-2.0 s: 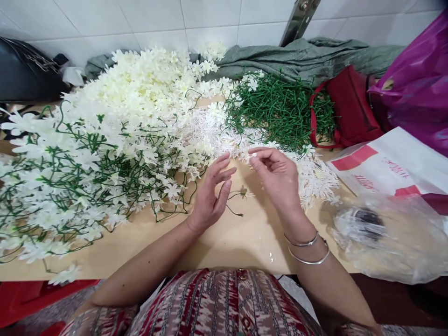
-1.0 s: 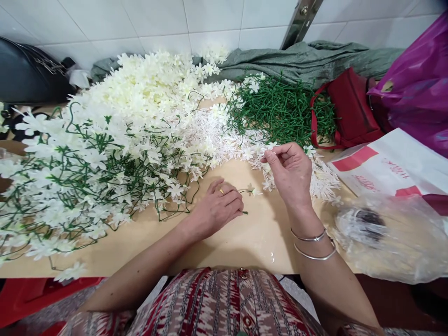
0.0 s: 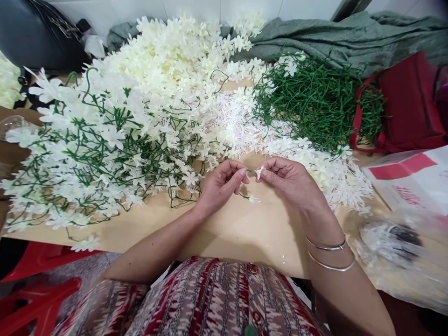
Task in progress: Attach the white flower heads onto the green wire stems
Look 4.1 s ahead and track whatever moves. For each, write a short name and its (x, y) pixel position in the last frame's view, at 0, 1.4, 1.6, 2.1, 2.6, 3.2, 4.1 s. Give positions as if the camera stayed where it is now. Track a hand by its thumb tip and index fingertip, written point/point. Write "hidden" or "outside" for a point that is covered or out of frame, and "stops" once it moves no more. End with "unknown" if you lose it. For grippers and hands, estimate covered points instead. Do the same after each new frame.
green wire stem with a small white blossom: (242, 187) (239, 196) (237, 198) (235, 199) (242, 191) (240, 192) hidden
left hand: (250, 170)/(245, 174) (254, 175)/(251, 177) (254, 175)/(249, 178) (253, 175)/(248, 177) (252, 172)/(247, 172) (249, 174)/(248, 186) (129, 145)/outside
right hand: (256, 172)/(260, 175) (253, 176)/(257, 177) (253, 175)/(256, 179) (248, 173)/(254, 178) (250, 168)/(255, 172) (250, 175)/(254, 177) (275, 149)/(274, 146)

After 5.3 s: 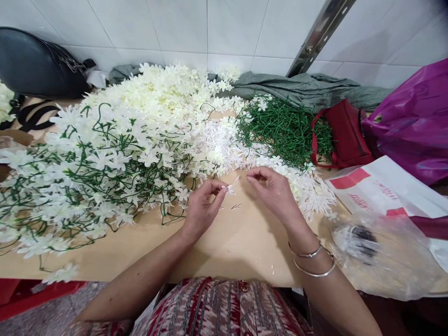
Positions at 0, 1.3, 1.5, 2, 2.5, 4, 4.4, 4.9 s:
small white flower head: (230, 189) (231, 183) (233, 184) (229, 180) (238, 186) (269, 166) (266, 170) (258, 176)
green wire stem: hidden hidden hidden hidden hidden hidden (224, 145) (229, 202)
left hand: (226, 190)/(227, 190) (234, 183)/(232, 179) (236, 186)/(233, 180) (232, 183)/(226, 178) (237, 188)/(238, 183) (245, 156)/(247, 156) (222, 134)/(212, 145) (244, 184)/(239, 183)
right hand: (246, 177)/(243, 179) (247, 181)/(249, 181) (250, 182)/(252, 181) (245, 185)/(243, 177) (238, 187)/(245, 182) (269, 168)/(271, 173) (265, 169)/(266, 173) (256, 177)/(257, 175)

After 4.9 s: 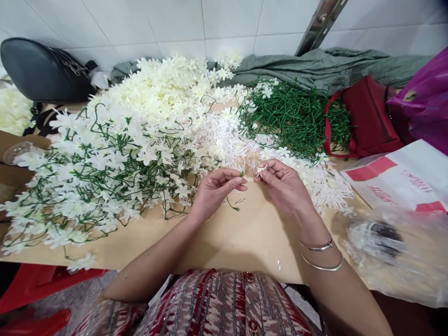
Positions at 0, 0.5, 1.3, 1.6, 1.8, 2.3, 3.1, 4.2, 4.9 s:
small white flower head: (260, 171) (248, 183) (240, 185) (237, 185) (240, 186) (238, 185) (239, 187) (233, 186) (232, 179)
green wire stem: (230, 198) (232, 197) (230, 202) (231, 202) (233, 205) (229, 206) (229, 208) (227, 204) (209, 199)
left hand: (245, 180)/(241, 178) (243, 184)/(243, 182) (244, 188)/(240, 190) (244, 186)/(238, 189) (245, 187)/(242, 187) (245, 185)/(243, 188) (246, 187)/(246, 187) (244, 186)/(243, 188) (208, 171)/(212, 167)
right hand: (258, 171)/(260, 169) (251, 182)/(255, 182) (241, 185)/(245, 187) (238, 185)/(244, 186) (242, 184)/(247, 185) (243, 185)/(248, 185) (243, 185)/(249, 184) (241, 185)/(248, 184) (219, 209)/(218, 208)

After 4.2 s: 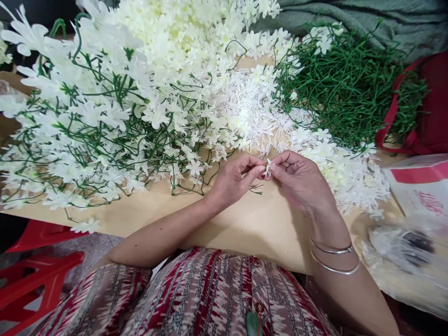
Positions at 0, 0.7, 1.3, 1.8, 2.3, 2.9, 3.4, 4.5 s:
small white flower head: (267, 169) (268, 159) (268, 150) (268, 150) (268, 150) (290, 139) (287, 153) (279, 150)
green wire stem: (253, 189) (270, 191) (264, 195) (264, 179) stops
left hand: (267, 168)/(264, 171) (238, 144)/(240, 140) (266, 177)/(270, 174) (250, 155)/(256, 151) (239, 146)/(245, 143) (278, 141)/(273, 139) (280, 155)/(271, 151) (274, 150)/(272, 148)
right hand: (267, 167)/(271, 167) (232, 191)/(229, 189) (295, 146)/(291, 146) (292, 146)/(299, 141) (293, 147)/(296, 142) (292, 152)/(296, 151) (288, 160)/(289, 160) (298, 154)/(302, 155)

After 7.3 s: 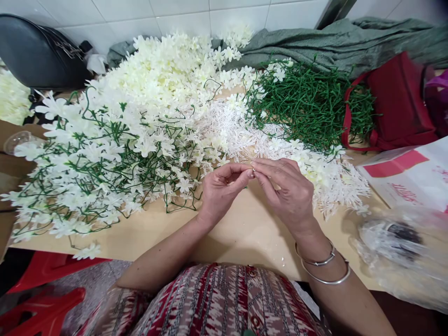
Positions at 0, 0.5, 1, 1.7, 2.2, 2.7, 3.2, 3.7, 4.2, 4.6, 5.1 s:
small white flower head: (253, 173) (250, 172) (252, 172) (251, 172) (250, 163) (249, 167) (251, 167) (255, 170) (256, 170) (257, 169) (250, 167)
right hand: (256, 175)/(247, 167) (253, 175)/(245, 168) (254, 174)/(246, 168) (253, 173)/(250, 167) (255, 172)/(251, 169) (252, 176)/(250, 174) (253, 174)/(253, 175) (256, 170)/(258, 172) (261, 170)/(272, 170) (262, 170)/(269, 168) (255, 176)/(249, 172)

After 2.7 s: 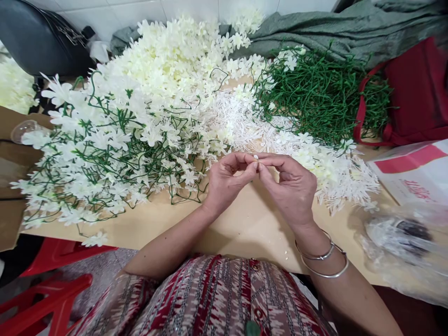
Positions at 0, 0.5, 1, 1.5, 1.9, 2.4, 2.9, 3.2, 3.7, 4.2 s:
right hand: (259, 168)/(256, 166) (259, 166)/(260, 167) (263, 162)/(265, 164) (269, 162)/(280, 162) (270, 161)/(277, 159) (262, 168)/(256, 164) (264, 166)/(257, 166) (261, 168)/(255, 168) (260, 168)/(254, 168) (257, 167)/(253, 165)

